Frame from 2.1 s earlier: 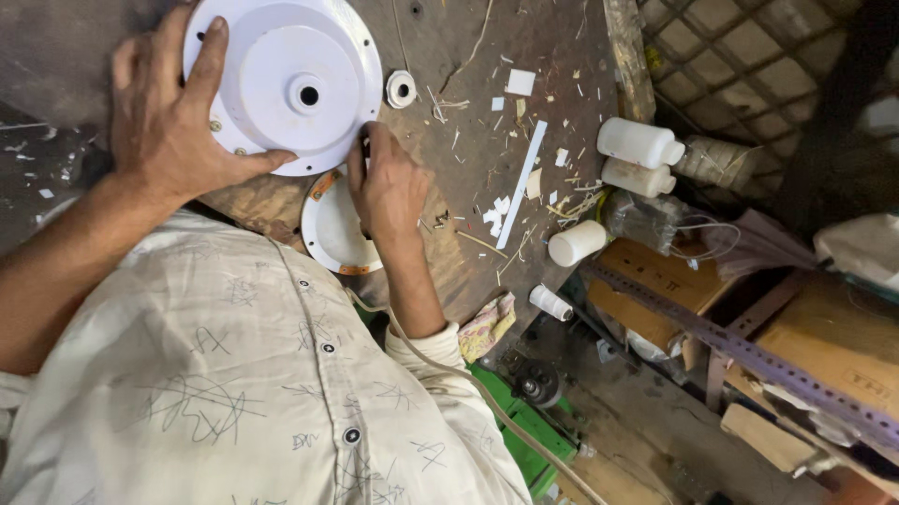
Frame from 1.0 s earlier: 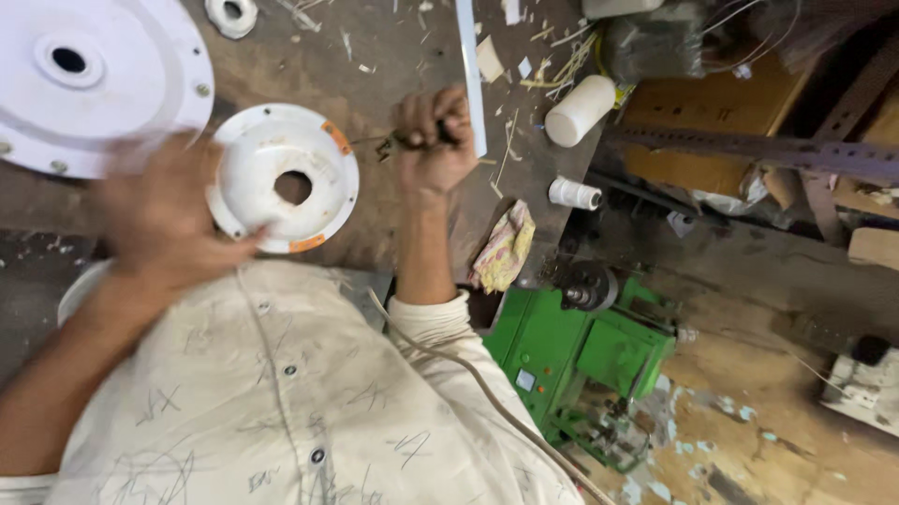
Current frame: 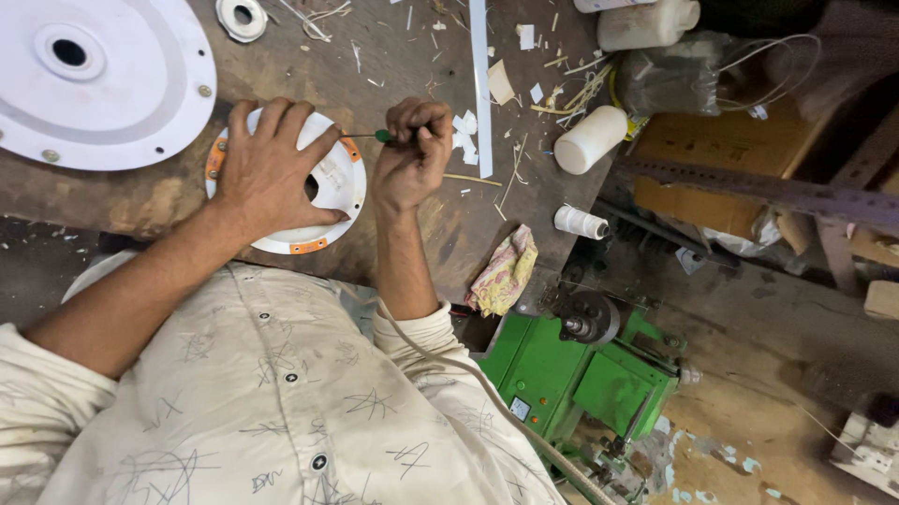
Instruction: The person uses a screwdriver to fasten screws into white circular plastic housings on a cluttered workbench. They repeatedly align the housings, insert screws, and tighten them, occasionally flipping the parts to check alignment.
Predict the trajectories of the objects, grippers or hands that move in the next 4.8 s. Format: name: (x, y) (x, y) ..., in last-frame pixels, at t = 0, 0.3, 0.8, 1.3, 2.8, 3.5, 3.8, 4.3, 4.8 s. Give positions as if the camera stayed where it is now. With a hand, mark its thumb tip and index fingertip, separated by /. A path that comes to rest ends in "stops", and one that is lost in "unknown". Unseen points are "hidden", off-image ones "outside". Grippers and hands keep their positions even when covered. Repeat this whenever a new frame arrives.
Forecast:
green-handled screwdriver: (384, 136) (386, 135) (368, 142) (380, 134) (367, 138) (357, 133) (351, 132) (395, 155) (433, 214)
left hand: (340, 221)/(334, 130) (341, 220)/(334, 130) (338, 222)/(334, 131) (342, 219)/(331, 130) (341, 137)/(344, 112) (344, 137)/(345, 114) (340, 135)/(342, 112) (334, 134)/(331, 113) (329, 128)/(325, 113)
right hand: (422, 133)/(418, 126) (424, 135)/(420, 130) (397, 151)/(388, 149) (372, 126)/(385, 122) (384, 146)/(345, 111) (348, 142)/(342, 103) (358, 127)/(359, 112) (394, 162)/(374, 107) (445, 205)/(474, 174)

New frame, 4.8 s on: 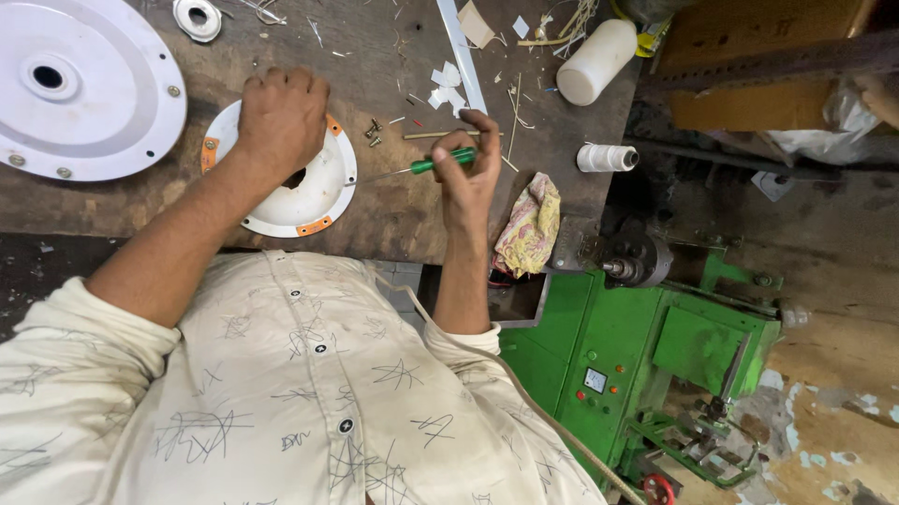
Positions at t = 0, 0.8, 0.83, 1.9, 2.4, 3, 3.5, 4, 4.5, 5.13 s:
large white circular plastic cover: (59, 74) (59, 74) (59, 74) (33, 58) (67, 58) (57, 57) (52, 57) stops
green-handled screwdriver: (426, 164) hidden hidden (218, 36) (214, 46) (204, 36) (214, 37) hidden hidden hidden
left hand: (319, 107)/(312, 93) (328, 170)/(291, 85) (329, 172)/(291, 86) (187, 181)/(26, 124) (182, 161)/(18, 122) (178, 158)/(9, 118) (179, 158)/(10, 117) (176, 156)/(6, 114) (178, 157)/(16, 117) (173, 153)/(14, 115)
right hand: (434, 151)/(460, 114) (318, 109)/(339, 102) (317, 110)/(336, 103) (196, 48)/(185, 24) (199, 47)/(179, 32) (182, 37)/(168, 16) (192, 35)/(171, 19) (177, 33)/(184, 25) (185, 30)/(178, 5) (189, 29)/(177, 11)

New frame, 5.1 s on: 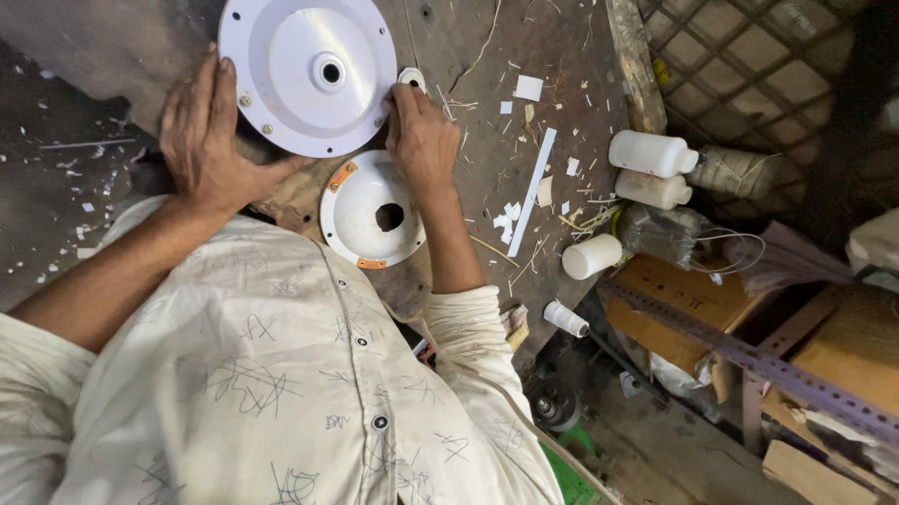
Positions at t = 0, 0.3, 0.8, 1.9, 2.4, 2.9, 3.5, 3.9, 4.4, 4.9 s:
large white circular plastic cover: (309, 69) (308, 69) (307, 69) (303, 70) (297, 55) (287, 38) (323, 127) (333, 137) (341, 156) (331, 165)
left hand: (304, 159)/(223, 68) (303, 158)/(221, 67) (298, 153)/(221, 67) (298, 156)/(219, 68) (288, 153)/(206, 55) (247, 61)/(249, 13) (305, 187)/(274, 135) (319, 206)/(310, 175) (333, 227)/(319, 209) (320, 232)/(314, 210)
right hand: (392, 104)/(396, 92) (380, 90)/(393, 104) (389, 105)/(398, 100) (388, 102)/(397, 100) (392, 76)/(406, 92) (394, 76)/(411, 79) (398, 143)/(397, 159) (399, 148)/(410, 149) (408, 155)/(419, 155) (408, 152)/(406, 156)

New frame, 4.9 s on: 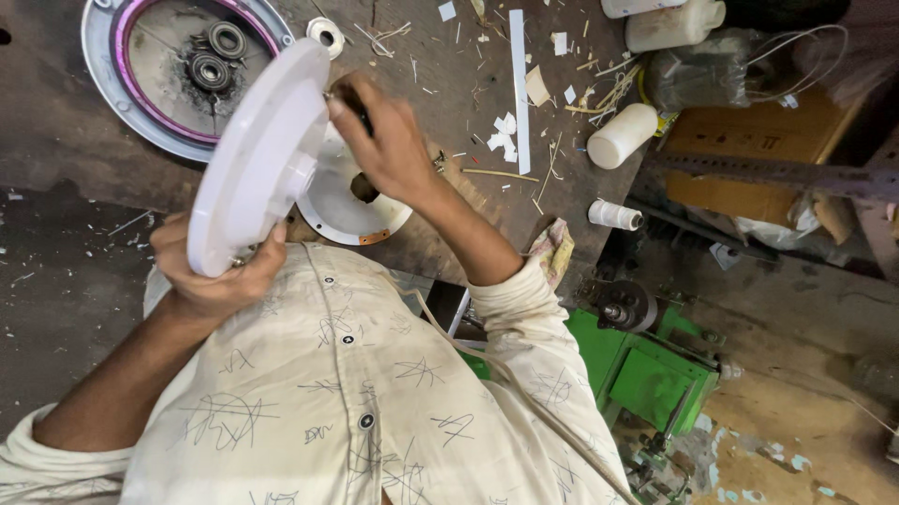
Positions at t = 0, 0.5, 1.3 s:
large white circular plastic cover: (261, 156) (266, 169) (218, 129)
green-handled screwdriver: (354, 108) (359, 165) (372, 141)
left hand: (281, 229)/(264, 209) (286, 238)/(266, 221) (244, 206)/(163, 165)
right hand: (339, 104)/(342, 110) (331, 99)/(330, 127) (364, 94)/(363, 116)

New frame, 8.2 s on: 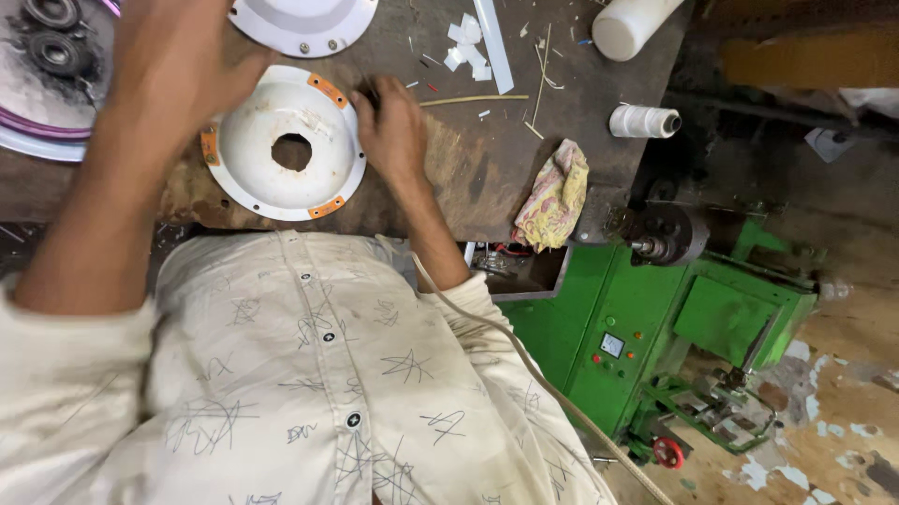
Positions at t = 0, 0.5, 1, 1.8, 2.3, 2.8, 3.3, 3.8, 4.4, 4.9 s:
small white housing with orange tabs: (284, 143) (286, 140) (293, 149) (310, 156) (312, 155) (307, 156) (307, 151) (309, 150) (305, 154) (301, 152)
green-handled screwdriver: (371, 95) (340, 78) (374, 121) (438, 174) (409, 133) (390, 107) (397, 113) (409, 102) (412, 109) (418, 117)
left hand: (257, 83)/(234, 22) (264, 176)/(226, 128) (266, 160)/(226, 112) (354, 189)/(317, 104) (358, 188)/(326, 96) (371, 132)/(362, 116) (371, 125)/(366, 110) (373, 121)/(368, 107) (373, 138)/(366, 107) (373, 137)/(368, 104)
right hand: (354, 97)/(362, 90) (333, 88)/(337, 76) (365, 126)/(374, 117) (433, 177)/(438, 143) (408, 139)/(404, 121) (378, 93)/(376, 78) (427, 89)/(407, 102) (387, 87)/(405, 95) (407, 117)/(415, 123) (413, 124)/(414, 124)

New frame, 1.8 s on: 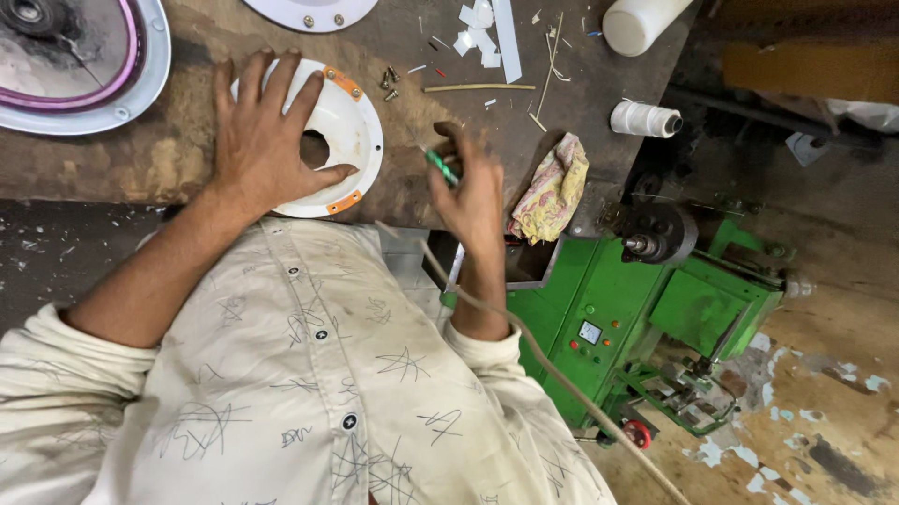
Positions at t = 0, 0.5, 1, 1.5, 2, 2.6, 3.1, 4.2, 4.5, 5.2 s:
green-handled screwdriver: (438, 164) (412, 121) (396, 94) (401, 99) (415, 89) (414, 94) (419, 102) (397, 95) (406, 81) (408, 97)
left hand: (348, 174)/(312, 82) (354, 174)/(322, 74) (369, 115)/(360, 98) (369, 108)/(365, 92) (372, 104)/(367, 89) (371, 122)/(365, 88) (371, 121)/(367, 86) (372, 119)/(367, 87) (371, 119)/(367, 84) (369, 134)/(335, 54)
right hand: (433, 167)/(440, 132) (410, 127)/(407, 108) (383, 78)/(383, 61) (436, 77)/(411, 87) (394, 72)/(411, 81) (409, 103)/(417, 109) (415, 109)/(414, 109) (429, 112)/(434, 97) (406, 84)/(400, 81) (420, 120)/(418, 99)

